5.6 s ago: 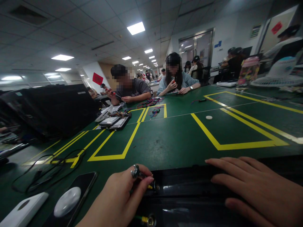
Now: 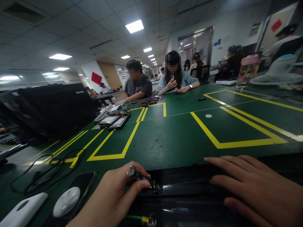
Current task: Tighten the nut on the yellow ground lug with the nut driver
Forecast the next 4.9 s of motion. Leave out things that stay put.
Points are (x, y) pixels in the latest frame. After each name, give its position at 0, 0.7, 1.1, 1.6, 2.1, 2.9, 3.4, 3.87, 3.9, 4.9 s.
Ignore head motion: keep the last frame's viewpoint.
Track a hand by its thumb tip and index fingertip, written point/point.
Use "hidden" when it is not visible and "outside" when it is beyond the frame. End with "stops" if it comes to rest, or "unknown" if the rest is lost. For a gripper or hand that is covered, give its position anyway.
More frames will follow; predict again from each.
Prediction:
silver metal nut driver wrench: (139, 177) (139, 176) (141, 178) (141, 161) (135, 159) (141, 170) stops
left hand: (143, 176)/(147, 183) (142, 176)/(146, 182) (143, 174)/(146, 184) (147, 158)/(146, 165) (138, 157)/(139, 161) (151, 170)/(150, 176) (147, 169)/(149, 177) (143, 167)/(148, 177) (143, 168)/(148, 176) (144, 168)/(143, 175)
right hand: (226, 197)/(209, 186) (226, 196)/(208, 185) (223, 194)/(207, 184) (218, 196)/(204, 177) (223, 195)/(208, 184) (215, 200)/(201, 171) (223, 193)/(208, 184) (214, 200)/(201, 171) (215, 200)/(201, 171) (215, 199)/(203, 173)

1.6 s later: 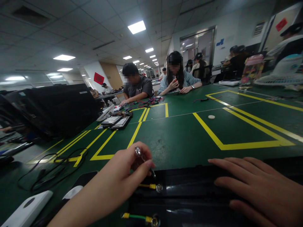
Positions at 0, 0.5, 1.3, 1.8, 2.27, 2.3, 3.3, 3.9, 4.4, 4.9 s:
silver metal nut driver wrench: (145, 161) (139, 160) (144, 170) (144, 170) (144, 170) (143, 170) (143, 170) (144, 173) (145, 172) (141, 167)
left hand: (151, 159)/(150, 166) (142, 157)/(143, 161) (155, 171)/(154, 177) (151, 170)/(152, 177) (146, 168)/(151, 177) (146, 168)/(151, 177) (148, 168)/(147, 176) (146, 170)/(154, 179) (148, 170)/(155, 180) (143, 164)/(145, 167)
right hand: (221, 198)/(207, 178) (227, 197)/(212, 186) (219, 202)/(205, 172) (227, 195)/(211, 186) (218, 202)/(204, 172) (219, 202)/(204, 172) (219, 201)/(206, 175) (228, 196)/(211, 186) (228, 197)/(209, 186) (228, 198)/(211, 187)

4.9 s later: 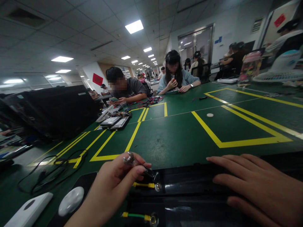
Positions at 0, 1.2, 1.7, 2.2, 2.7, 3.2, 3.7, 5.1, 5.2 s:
silver metal nut driver wrench: (139, 166) (142, 173) (142, 171) (140, 168) (142, 171) (142, 171) (142, 170) (144, 172) (144, 172)
left hand: (142, 164)/(143, 167) (144, 171)/(149, 178) (145, 168)/(149, 176) (144, 167)/(146, 172) (145, 172)/(148, 178) (145, 170)/(148, 175) (145, 168)/(151, 175) (146, 170)/(153, 179) (146, 171)/(153, 180)
right hand: (227, 195)/(211, 185) (226, 195)/(208, 185) (227, 195)/(208, 184) (227, 195)/(209, 185) (227, 195)/(209, 184) (221, 198)/(206, 175) (226, 196)/(208, 184) (217, 198)/(204, 169) (220, 197)/(206, 174)

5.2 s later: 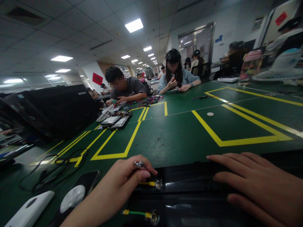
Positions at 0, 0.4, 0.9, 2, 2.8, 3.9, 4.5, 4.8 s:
silver metal nut driver wrench: (145, 170) (143, 166) (144, 169) (140, 162) (144, 172) (140, 165) (143, 169) (144, 169)
left hand: (146, 169)/(153, 178) (146, 163)/(151, 171) (146, 167)/(151, 177) (146, 162)/(146, 167) (145, 172)/(150, 177) (142, 162)/(145, 167) (146, 168)/(152, 176) (146, 168)/(152, 176)
right hand: (220, 194)/(206, 173) (227, 191)/(209, 182) (228, 194)/(210, 184) (227, 191)/(210, 183) (226, 193)/(210, 184) (214, 196)/(201, 167) (229, 195)/(211, 184) (228, 192)/(211, 183)

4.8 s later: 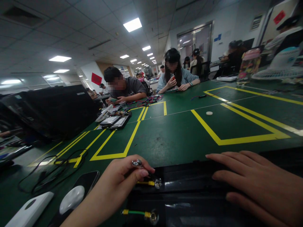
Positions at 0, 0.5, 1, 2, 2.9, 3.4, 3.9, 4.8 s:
left hand: (145, 167)/(151, 176) (146, 166)/(152, 175) (147, 167)/(150, 176) (146, 166)/(149, 177) (146, 167)/(149, 175) (147, 170)/(150, 177) (144, 162)/(147, 169) (142, 171)/(148, 178)
right hand: (227, 190)/(210, 182) (228, 191)/(211, 182) (226, 189)/(210, 182) (225, 191)/(209, 182) (229, 192)/(211, 183) (228, 190)/(212, 183) (227, 191)/(210, 182) (215, 196)/(202, 170)

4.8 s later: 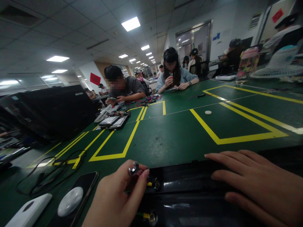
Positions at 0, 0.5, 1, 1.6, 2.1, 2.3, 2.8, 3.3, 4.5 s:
right hand: (214, 196)/(201, 170) (224, 190)/(208, 181) (227, 192)/(210, 183) (226, 190)/(209, 183) (225, 190)/(208, 182) (224, 188)/(207, 180) (225, 191)/(209, 184) (225, 190)/(209, 185) (222, 187)/(206, 180)

